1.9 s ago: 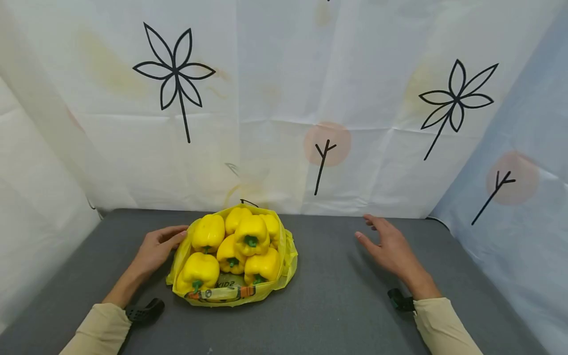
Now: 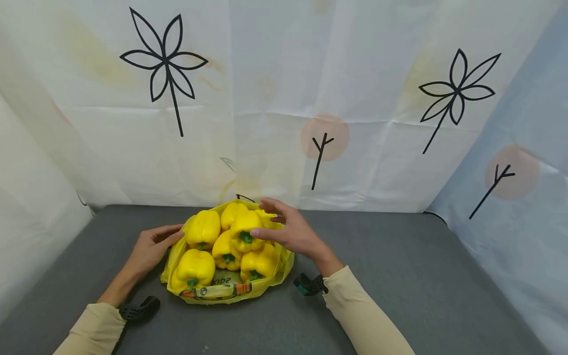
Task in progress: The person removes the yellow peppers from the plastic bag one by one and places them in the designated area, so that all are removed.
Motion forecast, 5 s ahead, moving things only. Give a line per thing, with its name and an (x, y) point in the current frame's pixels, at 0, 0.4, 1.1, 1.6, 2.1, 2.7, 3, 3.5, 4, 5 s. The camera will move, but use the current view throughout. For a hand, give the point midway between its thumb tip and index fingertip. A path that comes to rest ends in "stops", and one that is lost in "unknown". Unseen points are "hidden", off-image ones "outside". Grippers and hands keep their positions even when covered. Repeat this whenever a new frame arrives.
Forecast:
yellow bell pepper: (247, 231) (247, 231) (247, 230) (255, 221) (284, 215) (310, 215) (312, 216) (308, 217) stops
right hand: (254, 215) (252, 215) (243, 221) (252, 215) (282, 208) (310, 208) (313, 209) (307, 212) stops

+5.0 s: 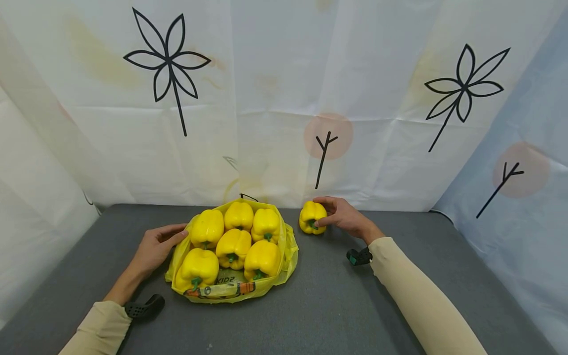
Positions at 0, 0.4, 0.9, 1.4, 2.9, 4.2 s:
right hand: (312, 212) (312, 211) (315, 209) (319, 206) (271, 241) (264, 259)

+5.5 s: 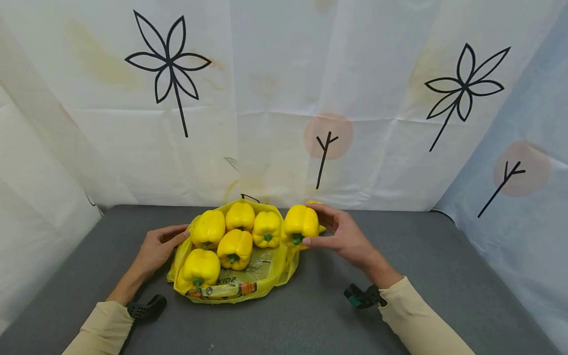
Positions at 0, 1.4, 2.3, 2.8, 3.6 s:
yellow bell pepper: (301, 226) (347, 214) (342, 218) stops
right hand: (303, 223) (351, 209) (344, 213) stops

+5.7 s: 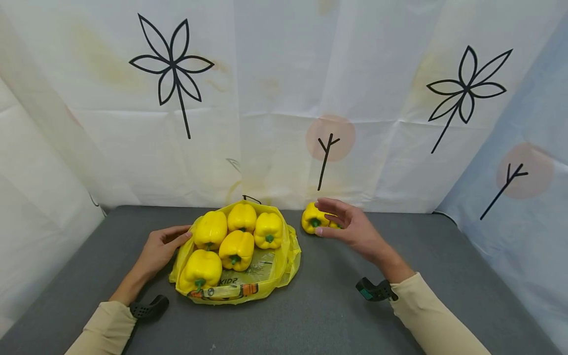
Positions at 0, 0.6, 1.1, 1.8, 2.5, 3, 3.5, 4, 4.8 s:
right hand: (316, 216) (275, 228) (251, 237) (239, 244) (239, 245) (239, 246) (234, 245) stops

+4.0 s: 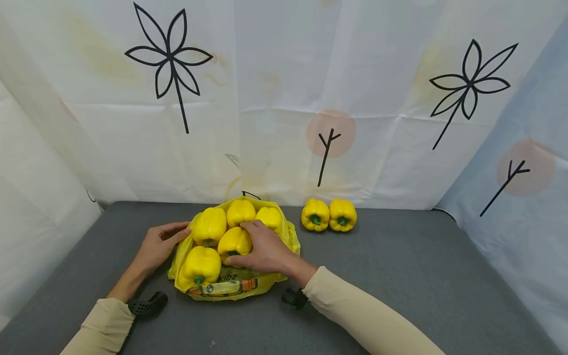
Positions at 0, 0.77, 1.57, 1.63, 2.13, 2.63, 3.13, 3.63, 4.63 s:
yellow bell pepper: (234, 246) (234, 245) (234, 245) (234, 245) (236, 243) (237, 243) (243, 239) (268, 229) (324, 211)
right hand: (231, 242) (229, 242) (231, 245) (231, 244) (234, 242) (236, 240) (243, 234) (269, 225) (328, 207)

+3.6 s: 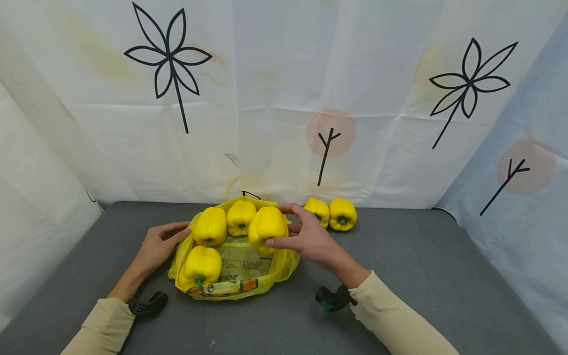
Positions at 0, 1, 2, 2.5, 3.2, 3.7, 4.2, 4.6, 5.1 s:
yellow bell pepper: (268, 229) (324, 210) (369, 200) (380, 203) (376, 216) (372, 217) stops
right hand: (269, 224) (328, 207) (374, 194) (383, 198) (379, 209) (373, 212) stops

